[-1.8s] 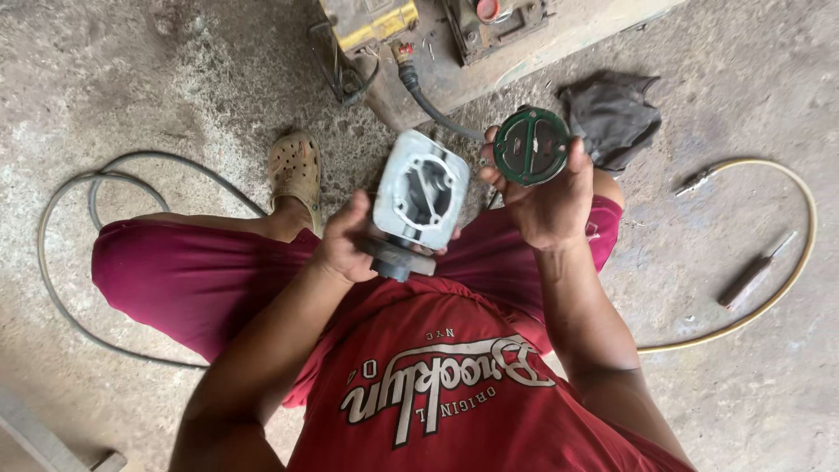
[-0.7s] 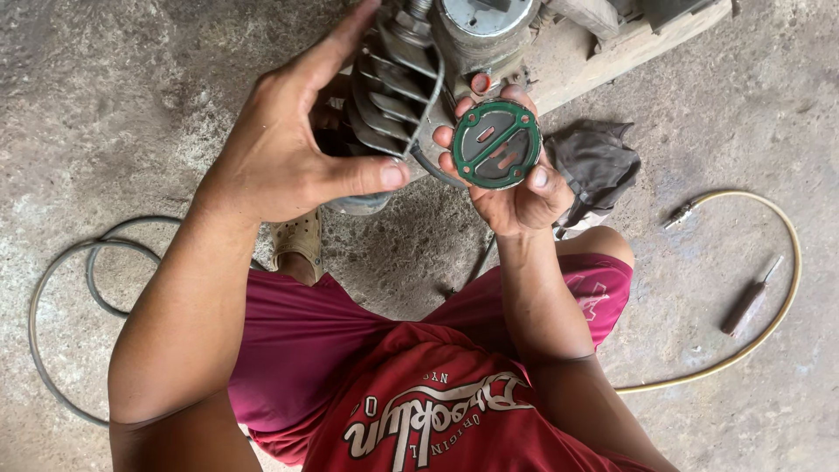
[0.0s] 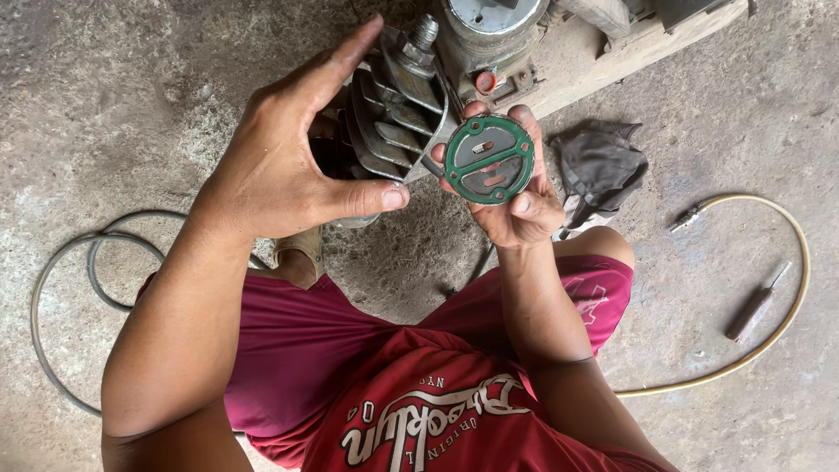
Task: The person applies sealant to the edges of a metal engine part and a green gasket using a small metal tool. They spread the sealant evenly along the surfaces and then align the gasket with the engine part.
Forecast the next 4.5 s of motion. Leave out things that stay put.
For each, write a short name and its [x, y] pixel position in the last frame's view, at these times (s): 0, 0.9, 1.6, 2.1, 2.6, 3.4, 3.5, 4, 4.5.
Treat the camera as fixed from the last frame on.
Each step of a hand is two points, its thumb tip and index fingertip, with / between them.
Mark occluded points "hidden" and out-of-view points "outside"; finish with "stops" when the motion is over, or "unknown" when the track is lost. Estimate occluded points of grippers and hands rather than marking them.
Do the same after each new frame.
finned metal cylinder head: [397, 108] [596, 72] outside outside outside outside outside outside outside
round metal plate with green gasket: [489, 159] [617, 111] [724, 34] outside outside outside outside outside outside
left hand: [402, 206]/[365, 32] [578, 177]/outside [688, 87]/outside outside outside outside outside outside outside
right hand: [516, 201]/[511, 121] [630, 160]/[631, 58] [675, 99]/outside outside outside outside outside outside outside

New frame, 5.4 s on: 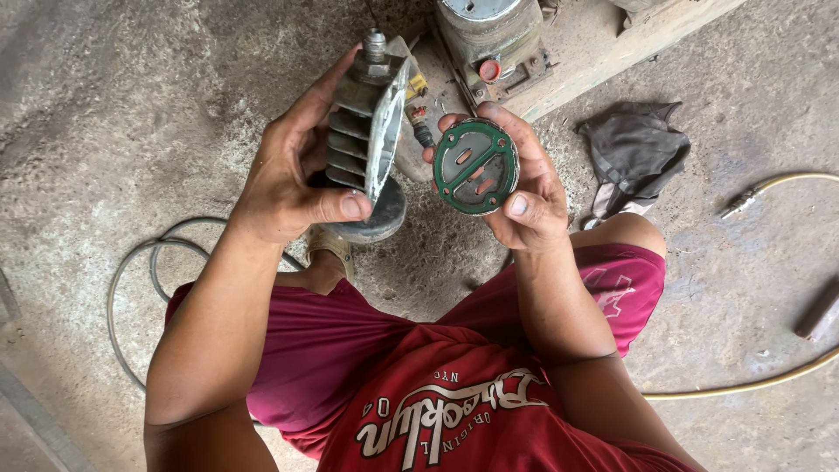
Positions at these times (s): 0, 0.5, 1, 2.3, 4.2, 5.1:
finned metal cylinder head: [367, 125] [316, 106] [322, 109] [464, 157] [421, 91] [421, 91]
round metal plate with green gasket: [475, 167] [348, 89] [290, 79] [524, 146] hidden hidden
red and white sealant packet: hidden hidden hidden [414, 163] [398, 154] [405, 155]
small metal blade tool: hidden hidden hidden hidden [440, 197] [456, 181]
left hand: [363, 206]/[351, 61] [239, 133]/[248, 10] [225, 134]/[214, 9] [385, 74]/[429, 101] [404, 172]/[409, 166] [415, 165]/[421, 161]
right hand: [514, 201]/[488, 107] [369, 125]/[364, 44] [303, 113]/[306, 34] [524, 169]/[544, 125] unknown

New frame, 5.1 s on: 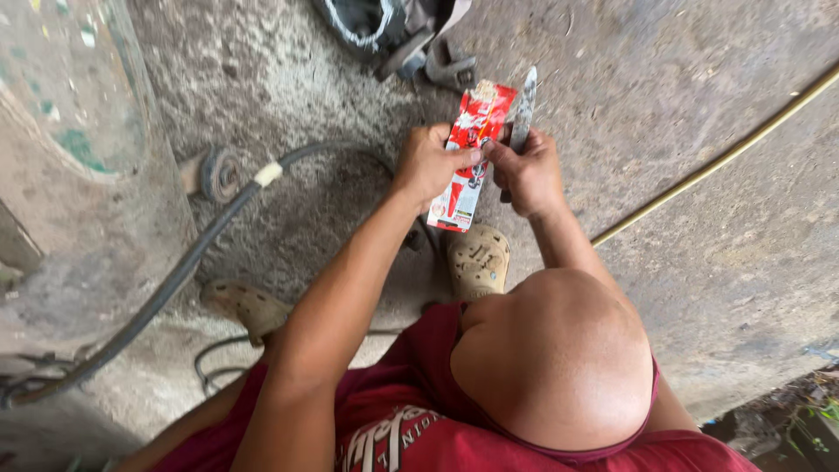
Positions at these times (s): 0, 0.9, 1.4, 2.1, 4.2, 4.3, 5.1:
round metal plate with green gasket: hidden hidden hidden hidden hidden outside [350, 21]
red and white sealant packet: [471, 155] [485, 133] [493, 105] [473, 59] outside stops
small metal blade tool: [522, 123] [546, 91] [556, 70] [519, 76] [625, 3] outside [560, 79]
left hand: [483, 150]/[483, 140] [491, 127]/[488, 129] [483, 100]/[485, 110] [458, 71]/[453, 89] unknown
right hand: [488, 141]/[494, 135] [506, 97]/[509, 100] [512, 79]/[517, 87] [542, 90]/[532, 71] [637, 16]/outside outside [570, 95]/[567, 72]

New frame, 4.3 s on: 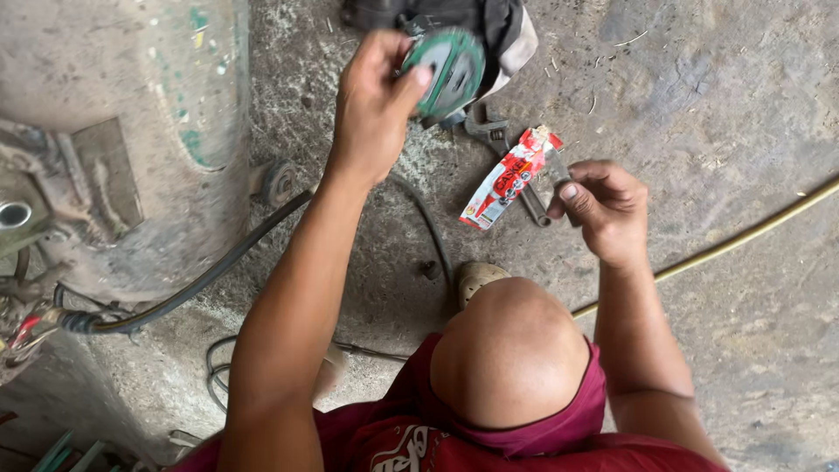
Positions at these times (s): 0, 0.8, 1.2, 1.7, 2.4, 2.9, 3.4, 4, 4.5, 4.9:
round metal plate with green gasket: [443, 73] [360, 207] [359, 232] [355, 258] [360, 241] [358, 239] [358, 238] [360, 235] [359, 230] [355, 222]
small metal blade tool: [562, 177] [473, 255] [466, 288] [446, 294] [455, 265] [457, 259] stops
left hand: [430, 63]/[422, 51] [349, 209]/[348, 183] [351, 229]/[353, 202] [346, 254]/[352, 228] [351, 236]/[359, 209] [350, 232]/[358, 205] [350, 233]/[359, 204] [352, 230]/[358, 203] [350, 222]/[358, 194] [346, 216]/[353, 187]
right hand: [564, 187]/[569, 175] [477, 266]/[479, 251] [460, 300]/[472, 284] [446, 304]/[452, 287] [468, 275]/[464, 271] [468, 274]/[463, 268] [471, 275]/[462, 269] [481, 273]/[470, 268] [483, 274]/[471, 267] [482, 273]/[466, 263]

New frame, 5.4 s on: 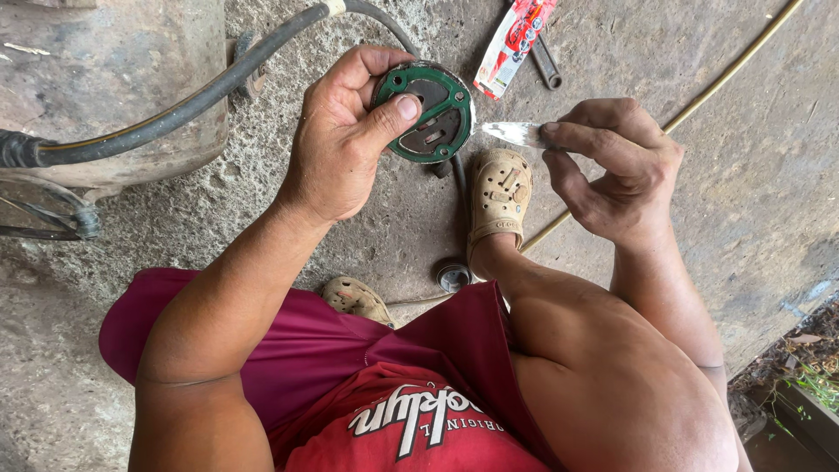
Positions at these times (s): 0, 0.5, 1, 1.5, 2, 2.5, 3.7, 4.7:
round metal plate with green gasket: [422, 111] [436, 111] [455, 100] [468, 84] [470, 66] [473, 43] [497, 49] [513, 18]
small metal blade tool: [532, 135] [533, 140] [546, 142] [556, 130] [561, 114] [566, 99] [601, 87] [602, 93]
left hand: [413, 103]/[414, 71] [424, 103]/[425, 70] [445, 90]/[445, 57] [458, 75]/[458, 41] [458, 54]/[459, 19] [463, 35]/[462, 6] [487, 34]/outside [496, 22]/outside
right hand: [549, 149]/[547, 133] [553, 156]/[548, 140] [563, 157]/[560, 136] [571, 146]/[577, 124] [573, 130]/[583, 108] [599, 107]/[590, 94] [631, 88]/[617, 78] [614, 106]/[611, 88]

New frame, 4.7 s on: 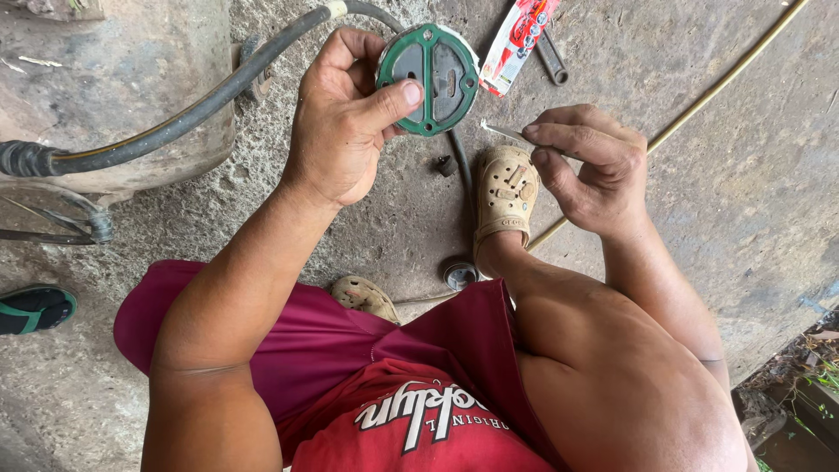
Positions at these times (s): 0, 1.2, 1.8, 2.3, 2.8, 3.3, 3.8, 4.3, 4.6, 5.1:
round metal plate with green gasket: [427, 80] [448, 88] [448, 71] [448, 58] [452, 54] [456, 58] [452, 49] [457, 47] [458, 46] [449, 52]
small metal blade tool: [526, 139] [544, 118] [544, 114] [541, 111] [547, 106] [549, 99] [536, 111] [541, 107] [553, 91] [584, 74]
left hand: [411, 84]/[390, 55] [428, 90]/[411, 62] [428, 72]/[410, 43] [426, 59]/[408, 32] [430, 54]/[413, 26] [436, 68]/[412, 40] [431, 52]/[411, 26] [435, 51]/[415, 26] [437, 53]/[416, 26] [442, 56]/[425, 32]
right hand: [538, 150]/[532, 135] [547, 138]/[556, 113] [561, 128]/[554, 107] [561, 115]/[549, 106] [545, 128]/[551, 105] [576, 114]/[565, 101] [534, 127]/[543, 106] [533, 123]/[546, 102] [562, 110]/[559, 96] [611, 88]/[592, 78]

